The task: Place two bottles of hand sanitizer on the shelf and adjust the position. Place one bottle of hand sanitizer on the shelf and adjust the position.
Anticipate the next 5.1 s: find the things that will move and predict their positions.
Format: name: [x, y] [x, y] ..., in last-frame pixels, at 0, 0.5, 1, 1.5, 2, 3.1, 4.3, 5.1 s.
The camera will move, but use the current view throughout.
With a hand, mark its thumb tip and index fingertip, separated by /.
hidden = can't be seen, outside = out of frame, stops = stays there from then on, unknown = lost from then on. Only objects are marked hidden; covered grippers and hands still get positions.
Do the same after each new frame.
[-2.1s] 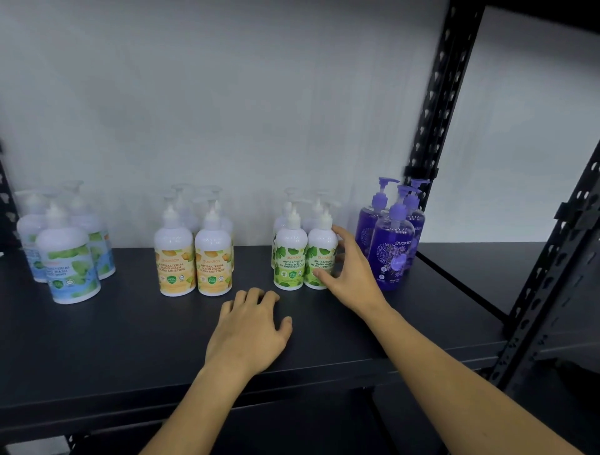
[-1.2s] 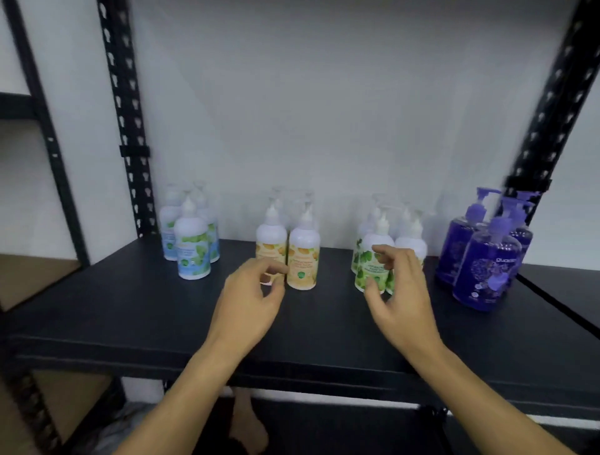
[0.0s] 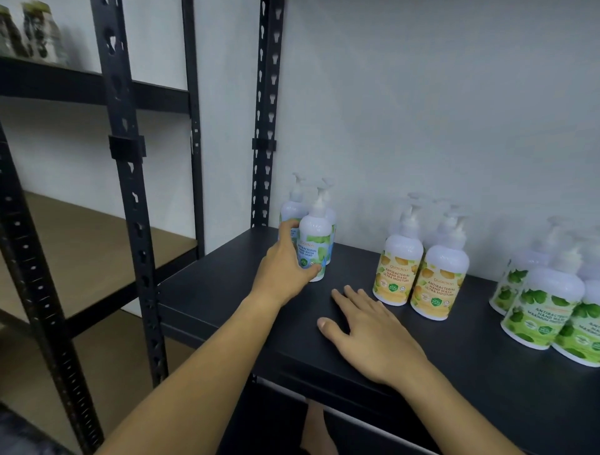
left hand: [320, 267]/[303, 224] [316, 266]/[300, 224] [314, 266]/[300, 218] [314, 264]/[304, 213] [279, 313]/[274, 293] outside outside outside
right hand: [320, 314]/[332, 283] [320, 316]/[331, 283] [321, 316]/[331, 284] [320, 317]/[330, 285] [328, 321]/[336, 298] outside outside outside

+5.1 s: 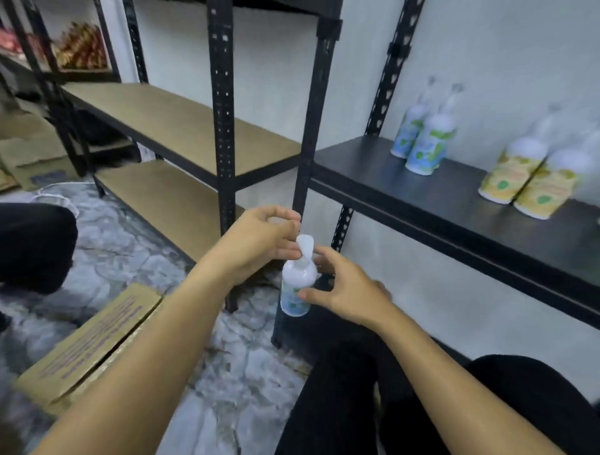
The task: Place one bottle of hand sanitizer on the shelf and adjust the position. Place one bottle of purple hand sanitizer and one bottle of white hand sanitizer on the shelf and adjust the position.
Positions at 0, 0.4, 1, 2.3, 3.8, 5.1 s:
white pump bottle with blue label: [298, 282] [347, 233] [432, 112] [413, 118] [411, 126] [425, 124]
left hand: [299, 228]/[300, 222] [354, 155]/[357, 154] [428, 153]/[420, 96] [410, 143]/[402, 109] [406, 149]/[399, 116] outside
right hand: [298, 294]/[302, 250] [343, 243]/[349, 209] [429, 105]/[441, 83] [423, 182]/[443, 172] [423, 182]/[441, 172] outside

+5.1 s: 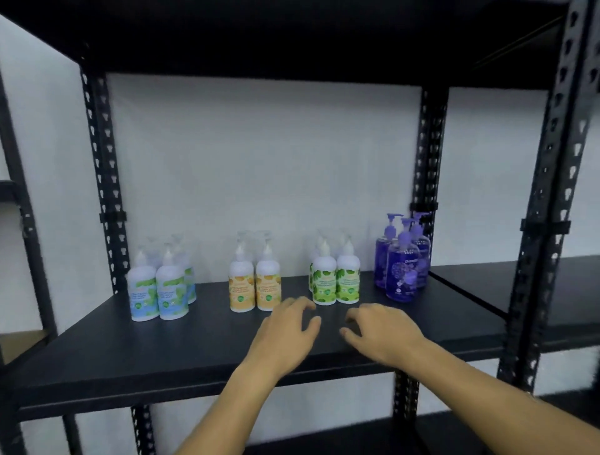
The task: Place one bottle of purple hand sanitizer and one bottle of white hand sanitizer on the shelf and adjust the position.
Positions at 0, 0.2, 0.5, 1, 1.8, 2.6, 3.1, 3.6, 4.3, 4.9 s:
white pump bottle with blue label: hidden hidden hidden outside outside outside outside outside [454, 283] [400, 257]
purple pump bottle: hidden hidden hidden outside outside outside outside outside [508, 281] [447, 259]
left hand: [318, 314]/[318, 302] [399, 329]/[399, 316] [505, 383]/[505, 373] outside outside outside outside [501, 409]/[508, 393] [439, 224]/[447, 211] [397, 214]/[402, 200]
right hand: [337, 327]/[347, 323] [416, 338]/[431, 345] [523, 389]/[540, 402] outside outside outside outside [588, 374]/[569, 353] [488, 211]/[489, 202] [435, 198]/[444, 211]

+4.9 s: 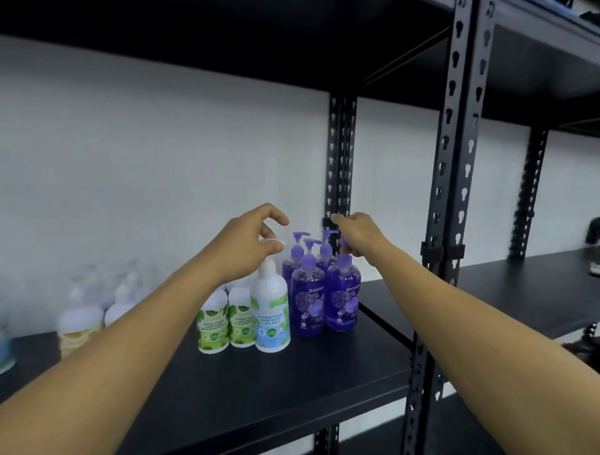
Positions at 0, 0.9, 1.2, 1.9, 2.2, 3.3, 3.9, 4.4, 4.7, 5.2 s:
white pump bottle with blue label: [270, 309] [258, 313] [234, 310] outside outside outside outside outside outside outside
purple pump bottle: [342, 293] [339, 292] [330, 299] stops
left hand: [283, 241]/[288, 223] [273, 248]/[279, 230] [245, 239]/[253, 221] outside outside outside outside outside outside outside
right hand: [335, 217]/[343, 233] [341, 211]/[340, 232] [327, 217]/[349, 218] outside/[0, 372] outside outside outside outside stops

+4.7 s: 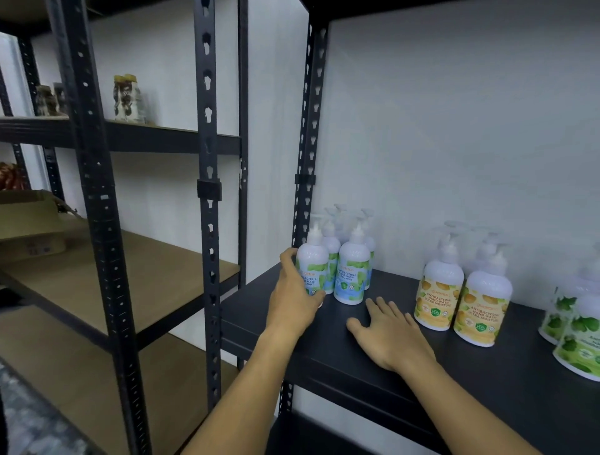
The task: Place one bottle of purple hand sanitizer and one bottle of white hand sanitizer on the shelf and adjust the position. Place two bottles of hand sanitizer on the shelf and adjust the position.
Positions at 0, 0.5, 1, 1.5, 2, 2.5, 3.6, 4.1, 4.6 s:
left hand: [323, 293]/[302, 253] [320, 294]/[302, 251] [319, 293]/[302, 246] [317, 288]/[305, 243] [312, 293]/[293, 252] [531, 397]/[538, 369] unknown
right hand: [352, 315]/[369, 294] [351, 316]/[368, 295] [352, 316]/[368, 295] [352, 316]/[368, 295] [367, 321]/[367, 319] outside/[588, 411] unknown

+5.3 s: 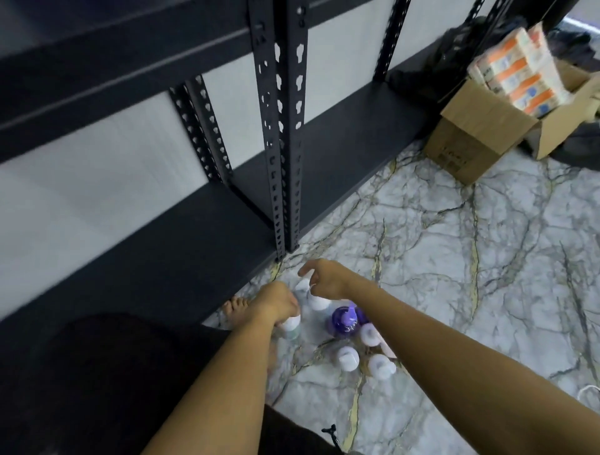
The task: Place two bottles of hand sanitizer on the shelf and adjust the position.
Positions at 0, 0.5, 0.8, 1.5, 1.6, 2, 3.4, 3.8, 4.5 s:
white pump bottle with blue label: [290, 325] [232, 315] [138, 325] hidden hidden hidden hidden hidden hidden
white pump bottle with blue label: [319, 300] [307, 256] [272, 205] hidden hidden hidden hidden hidden hidden
left hand: [294, 308]/[293, 307] [247, 260]/[256, 255] [174, 173]/[187, 168] unknown
right hand: [316, 289]/[302, 275] [296, 231]/[267, 207] [249, 138]/[196, 99] unknown

